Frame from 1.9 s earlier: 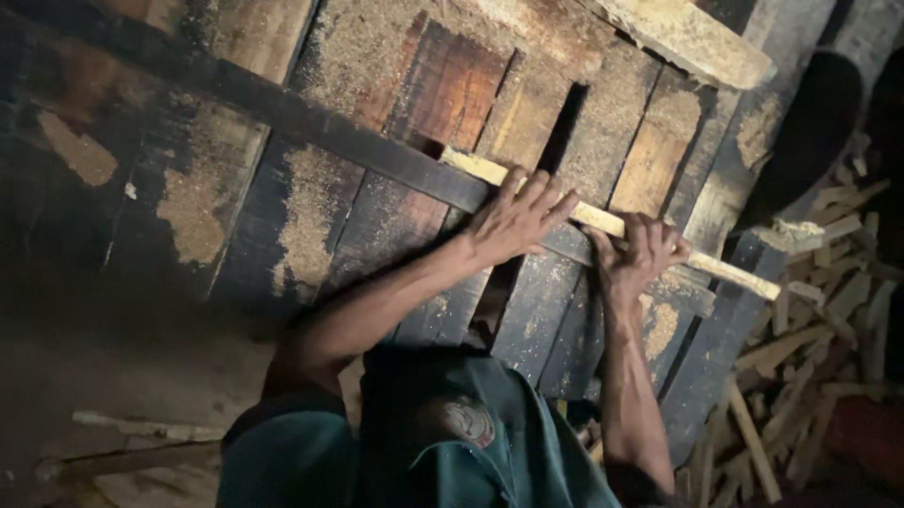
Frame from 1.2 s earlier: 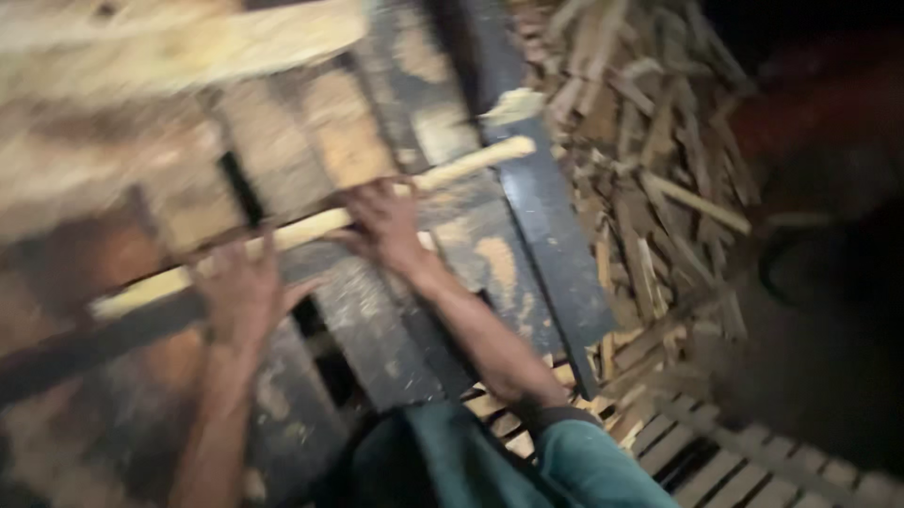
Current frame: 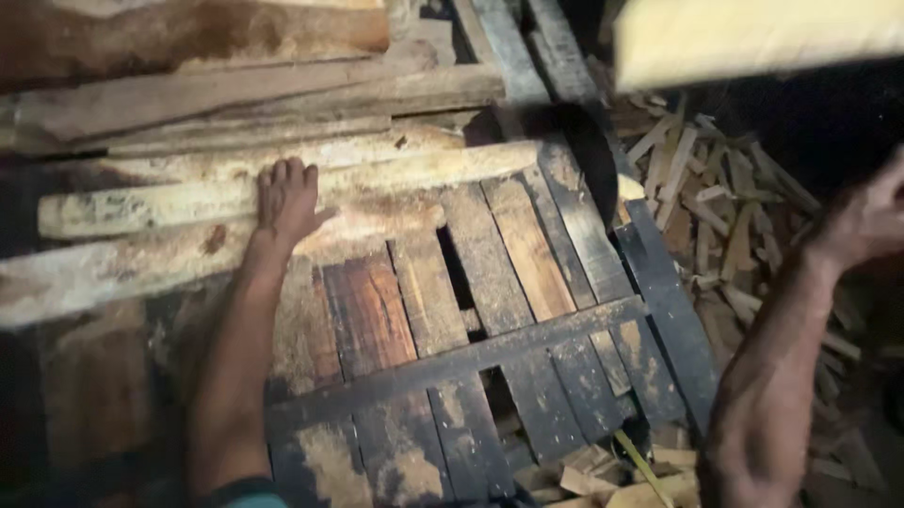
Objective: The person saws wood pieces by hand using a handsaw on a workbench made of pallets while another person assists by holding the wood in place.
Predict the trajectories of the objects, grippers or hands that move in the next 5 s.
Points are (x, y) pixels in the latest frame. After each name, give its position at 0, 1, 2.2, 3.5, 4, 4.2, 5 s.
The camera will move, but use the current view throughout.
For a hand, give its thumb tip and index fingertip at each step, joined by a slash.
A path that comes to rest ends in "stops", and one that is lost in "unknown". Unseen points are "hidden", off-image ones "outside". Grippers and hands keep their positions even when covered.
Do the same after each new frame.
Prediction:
long pale slat with pointed end: (290, 190) (504, 312) (593, 233) (444, 309) (433, 313) (393, 315) (621, 282)
sliding plank saw table: (339, 398) (328, 382) (313, 376) (313, 376) (313, 376) (233, 430) (328, 396)
left hand: (337, 216)/(309, 168) (471, 372)/(440, 314) (527, 271)/(503, 250) (415, 366)/(376, 312) (406, 376)/(363, 332) (367, 389)/(317, 343) (326, 298)/(318, 270)
right hand: (667, 152)/(696, 122) (500, 324)/(511, 292) (615, 278)/(622, 258) (469, 311)/(478, 289) (456, 316)/(461, 294) (424, 313)/(435, 282) (571, 296)/(600, 282)

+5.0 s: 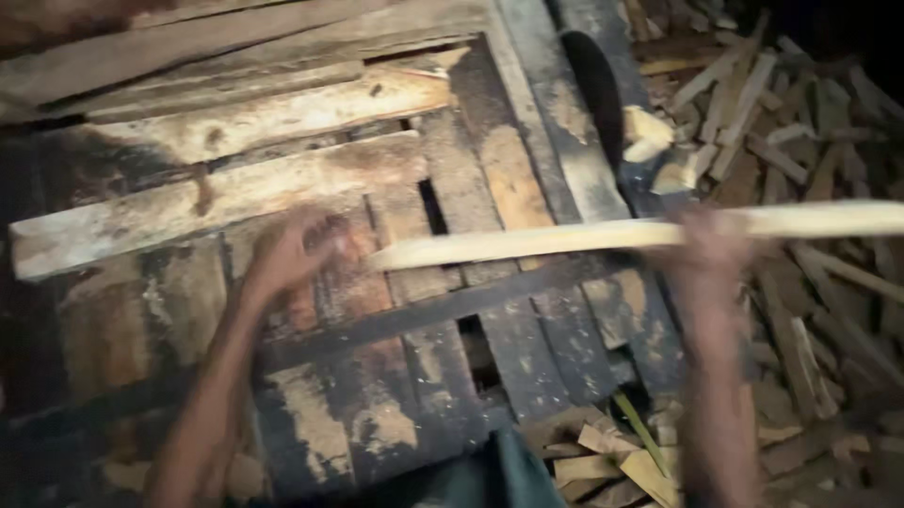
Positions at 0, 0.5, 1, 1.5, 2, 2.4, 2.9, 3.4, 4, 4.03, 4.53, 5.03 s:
rough pale plank with brown patches: (219, 200) (243, 224) (489, 272) (531, 232) (514, 177) (554, 231) (507, 235) (475, 221) (445, 250) (447, 250) (454, 234) (448, 246)
sliding plank saw table: (332, 341) (332, 341) (332, 341) (340, 303) (314, 261) (360, 280) (281, 318) (311, 321) (344, 311) stops
left hand: (334, 248)/(326, 219) (326, 252)/(295, 183) (479, 289)/(461, 235) (442, 296)/(415, 241) (433, 251)/(412, 176) (488, 243)/(472, 223) (540, 212)/(518, 193) (316, 303)/(260, 301) (485, 287)/(479, 274) (473, 280)/(467, 263) (449, 269)/(430, 237) (455, 295)/(426, 239)
right hand: (603, 247)/(638, 231) (691, 344)/(737, 336) (473, 261)/(491, 220) (505, 243)/(522, 215) (499, 193)/(509, 157) (549, 235)/(572, 212) (655, 209)/(610, 157) (518, 211)/(549, 188) (502, 243)/(522, 212) (502, 242)/(523, 210) (507, 242)/(528, 215) (502, 246)/(523, 218)

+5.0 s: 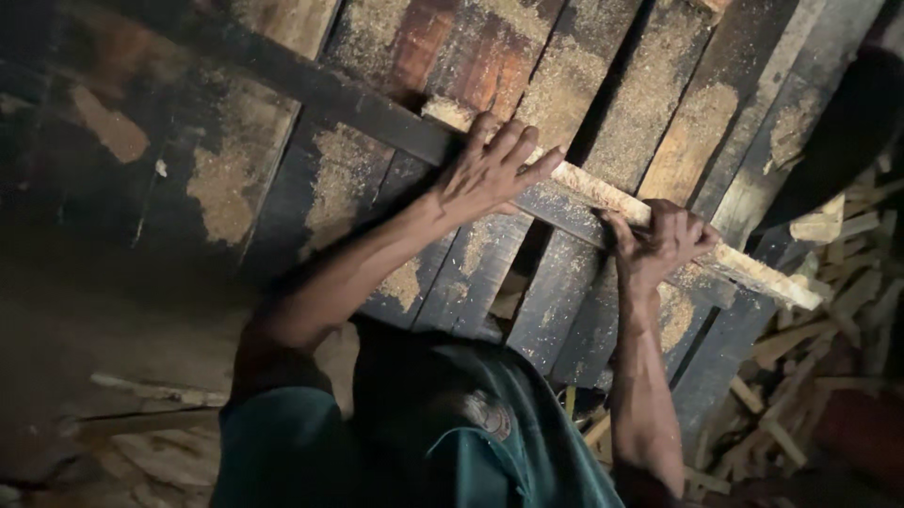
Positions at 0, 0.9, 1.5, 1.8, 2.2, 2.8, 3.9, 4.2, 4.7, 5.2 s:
rough pale plank with brown patches: (621, 205) (586, 188) (712, 125) (693, 256) outside hidden hidden hidden hidden hidden
pale plank with dark knots: outside outside outside outside outside outside (628, 118) (708, 216) (727, 223) (780, 138)
sliding plank saw table: (388, 124) (392, 130) (529, 67) (452, 155) (453, 123) (453, 123) (453, 123) (453, 123) (470, 119) (525, 54)
left hand: (515, 215)/(559, 146) (518, 178)/(516, 126) (611, 138)/(638, 39) (582, 236)/(617, 172) outside outside (560, 116)/(572, 57) (612, 221)/(653, 158) (629, 232)/(678, 156) (690, 173)/(785, 90)
right hand: (605, 214)/(650, 207) (610, 211)/(646, 200) (709, 134)/(748, 107) (659, 255)/(692, 240) outside (698, 369)/(690, 368) (605, 131)/(639, 110) (691, 216)/(723, 197) (685, 206)/(713, 186) (740, 132)/(775, 108)

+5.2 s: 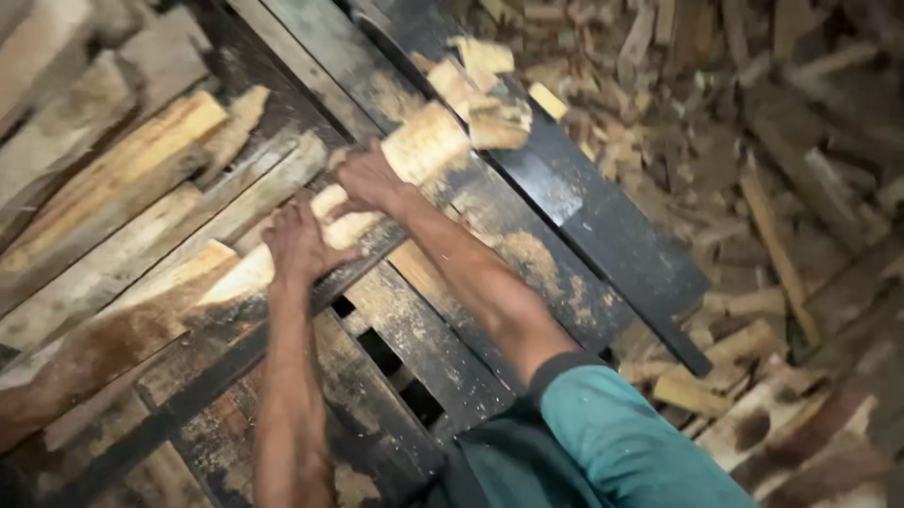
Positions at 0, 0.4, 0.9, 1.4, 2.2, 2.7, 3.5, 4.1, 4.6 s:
pale plank with dark knots: (332, 209) (369, 266) (401, 195) (415, 223) (406, 229) (413, 222) (390, 227) (394, 167) (427, 205)
sliding plank saw table: (233, 360) (240, 421) (238, 429) (238, 429) (238, 429) (238, 429) (256, 387) (234, 362) (273, 415)
left hand: (360, 257)/(311, 189) (379, 271)/(358, 256) (408, 232)/(373, 214) (346, 361)/(314, 360) (412, 295)/(381, 278) (412, 285)/(360, 254) (402, 283)/(356, 249) (380, 258)/(310, 196) (405, 343)/(357, 252)
right hand: (336, 219)/(335, 183) (381, 272)/(383, 239) (403, 203)/(417, 167) (397, 260)/(407, 217) (404, 252)/(410, 214) (409, 249)/(405, 216) (367, 267)/(365, 237) (341, 228)/(334, 186) (372, 257)/(369, 225)

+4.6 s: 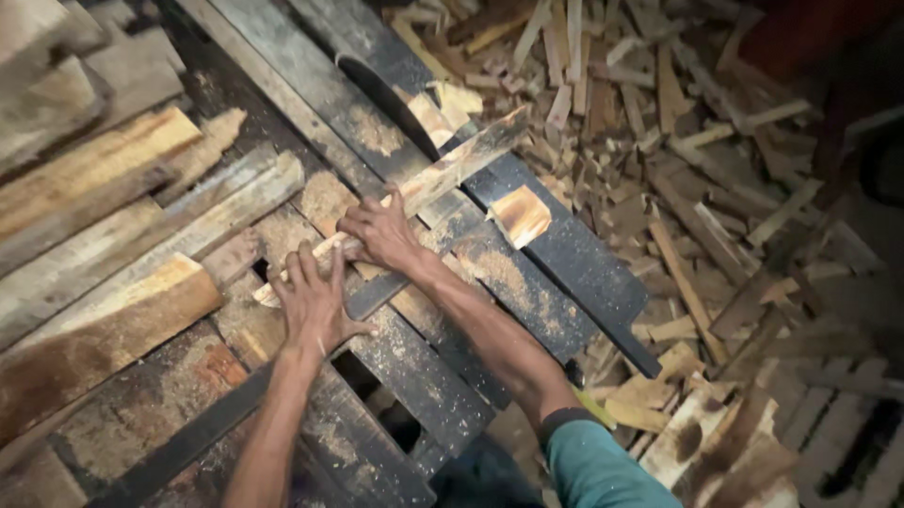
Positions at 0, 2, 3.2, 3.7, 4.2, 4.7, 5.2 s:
reddish-brown bark slab: (99, 346) outside (280, 306) (260, 277) (295, 266) (432, 88) (382, 220)
sliding plank saw table: (226, 416) (184, 436) (136, 443) (123, 418) (152, 412) (180, 412) (180, 412)
left hand: (371, 332)/(330, 242) (21, 423)/outside (315, 348)/(258, 299) (286, 325)/(231, 258) (316, 282)/(284, 263) (420, 173)/(380, 168) (359, 304)/(303, 263)
right hand: (340, 253)/(339, 222) (659, 378)/(680, 370) (327, 283)/(325, 246) (298, 247)/(297, 214) (345, 251)/(340, 221) (437, 152)/(419, 135) (375, 245)/(381, 207)

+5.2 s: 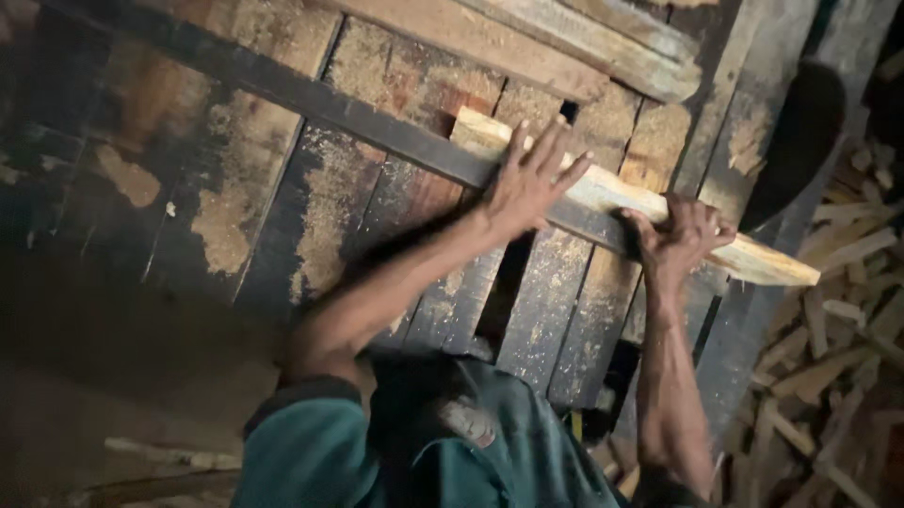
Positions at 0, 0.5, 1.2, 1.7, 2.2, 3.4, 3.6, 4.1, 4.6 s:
reddish-brown bark slab: (633, 202) (632, 202) (568, 139) (630, 138) hidden hidden hidden hidden hidden
weathered grey wood strip: (586, 40) (586, 40) (586, 40) (586, 40) outside (640, 209) (628, 205) (640, 137) (606, 214)
sliding plank saw table: (381, 134) (381, 134) (383, 112) (429, 97) (440, 163) (440, 163) (442, 162) (438, 87) (412, 177)
left hand: (551, 227)/(584, 162) (557, 207)/(592, 160) (506, 186)/(513, 93) (546, 175)/(573, 92) (524, 3)/outside (569, 192)/(569, 172) (550, 201)/(564, 162) (556, 174)/(599, 90) (580, 220)/(558, 198)
right hand: (619, 216)/(662, 202) (626, 217)/(670, 210) (603, 155)/(647, 134) (640, 159)/(677, 139) outside (632, 219)/(677, 194) (618, 213)/(636, 195) (645, 146)/(665, 125) (640, 248)/(665, 239)

